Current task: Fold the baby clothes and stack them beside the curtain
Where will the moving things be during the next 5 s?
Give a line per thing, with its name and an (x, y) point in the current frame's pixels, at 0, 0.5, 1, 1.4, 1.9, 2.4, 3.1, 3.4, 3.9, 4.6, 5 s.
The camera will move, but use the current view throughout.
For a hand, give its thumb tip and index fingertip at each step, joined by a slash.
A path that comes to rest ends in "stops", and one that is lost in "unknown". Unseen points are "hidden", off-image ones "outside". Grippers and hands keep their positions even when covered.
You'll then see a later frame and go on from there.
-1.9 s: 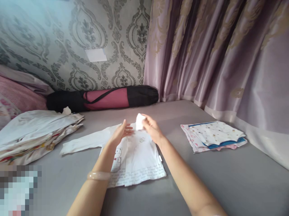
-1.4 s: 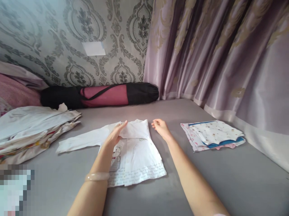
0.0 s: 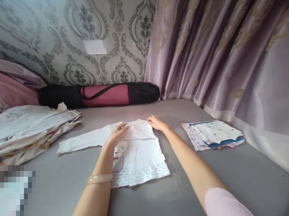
left hand: (131, 126)/(129, 125) (127, 127)/(124, 125) (124, 127)/(124, 122) (130, 130)/(129, 124) (131, 130)/(129, 125) (127, 131)/(128, 124) (152, 120)/(150, 121) (153, 122)/(150, 122) (154, 122)/(150, 123) (153, 121)/(151, 122) (151, 119)/(149, 120)
right hand: (150, 122)/(147, 122) (153, 121)/(151, 122) (134, 129)/(132, 125) (132, 134)/(132, 126) (141, 131)/(145, 123) (155, 124)/(152, 123) (140, 138)/(143, 128) (139, 140)/(142, 129) (138, 140)/(141, 129) (138, 146)/(138, 135) (133, 164)/(130, 154)

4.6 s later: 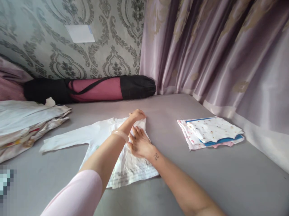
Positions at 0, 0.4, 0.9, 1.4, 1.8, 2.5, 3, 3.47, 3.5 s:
white long-sleeved baby shirt: (123, 149) (120, 148) (118, 148) (120, 147) (118, 148) (116, 148) stops
left hand: (146, 117)/(145, 118) (144, 115)/(143, 116) (99, 144)/(102, 138) (100, 155)/(102, 146) (97, 156)/(98, 148) stops
right hand: (128, 144)/(129, 132) (119, 164)/(118, 152) (132, 123)/(138, 115) (131, 121)/(138, 115) (113, 126)/(120, 118) (114, 125)/(114, 124) (116, 123)/(115, 117) (104, 133)/(110, 124) (105, 131)/(110, 123)

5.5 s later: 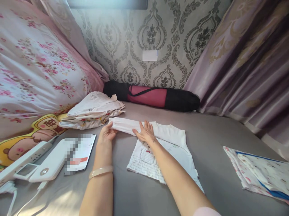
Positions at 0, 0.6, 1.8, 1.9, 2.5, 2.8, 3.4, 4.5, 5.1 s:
left hand: (114, 122)/(114, 119) (123, 116)/(122, 114) (146, 137)/(147, 127) (146, 137)/(147, 126) (146, 133)/(147, 127) (149, 133)/(150, 127) (149, 134)/(149, 128) (147, 152)/(149, 145) (151, 160)/(150, 147)
right hand: (133, 129)/(141, 122) (142, 124)/(145, 118) (169, 132)/(170, 125) (170, 133)/(170, 125) (174, 130)/(170, 126) (152, 132)/(152, 126) (160, 131)/(164, 127) (156, 130)/(157, 123) (146, 129)/(148, 123)

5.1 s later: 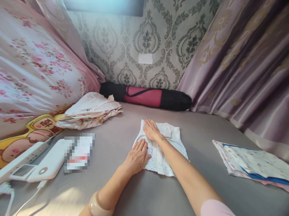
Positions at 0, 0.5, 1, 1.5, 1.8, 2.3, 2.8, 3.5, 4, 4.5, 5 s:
white long-sleeved baby shirt: (158, 146) (158, 145) (158, 146) (158, 147) (158, 146) (158, 147) (161, 148) (161, 148) (163, 146) (161, 130) (161, 131)
left hand: (149, 155)/(147, 143) (150, 156)/(145, 143) (149, 156)/(147, 143) (149, 155)/(147, 143) (149, 155)/(146, 143) (148, 156)/(146, 144) (139, 158)/(134, 147) (131, 164)/(138, 155) (137, 148)/(140, 147) (146, 119)/(144, 117) (144, 120)/(142, 117)
right hand: (144, 127)/(145, 121) (138, 127)/(139, 122) (145, 127)/(147, 121) (159, 125)/(163, 122) (164, 126)/(165, 123) (176, 163)/(172, 150) (197, 188)/(188, 177) (197, 180)/(188, 173) (192, 162)/(187, 159) (182, 127)/(180, 126) (181, 128)/(179, 124)

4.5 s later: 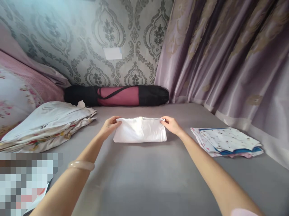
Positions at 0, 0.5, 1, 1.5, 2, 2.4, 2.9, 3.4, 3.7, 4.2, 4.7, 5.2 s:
left hand: (122, 122)/(121, 120) (121, 123)/(120, 119) (138, 129)/(138, 124) (138, 130)/(136, 124) (136, 130)/(132, 124) (130, 132)/(126, 126) (127, 132)/(125, 126) (127, 132)/(125, 127) (126, 132)/(125, 127) (122, 129)/(122, 125) (117, 131)/(120, 125) (112, 130)/(115, 125)
right hand: (161, 122)/(160, 121) (160, 122)/(159, 119) (140, 129)/(138, 123) (140, 130)/(140, 123) (142, 129)/(144, 123) (149, 130)/(150, 124) (152, 126)/(154, 121) (152, 128)/(154, 123) (143, 127)/(144, 121) (139, 127)/(140, 122) (134, 128)/(136, 123) (128, 130)/(130, 123)

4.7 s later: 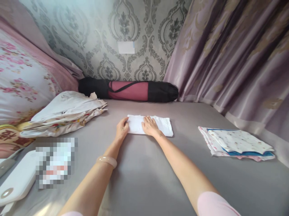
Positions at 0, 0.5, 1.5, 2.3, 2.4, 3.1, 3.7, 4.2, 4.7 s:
left hand: (127, 123)/(129, 118) (122, 122)/(125, 117) (121, 118)/(125, 117) (136, 123)/(137, 119) (140, 122)/(141, 117) (145, 119)/(145, 113) (144, 121)/(142, 117) (139, 121)/(135, 117) (134, 120)/(129, 117)
right hand: (142, 122)/(144, 118) (137, 123)/(139, 117) (125, 125)/(126, 117) (150, 120)/(150, 116) (151, 120)/(152, 116) (148, 121)/(148, 114) (151, 122)/(152, 116) (156, 121)/(159, 117) (163, 121)/(168, 118)

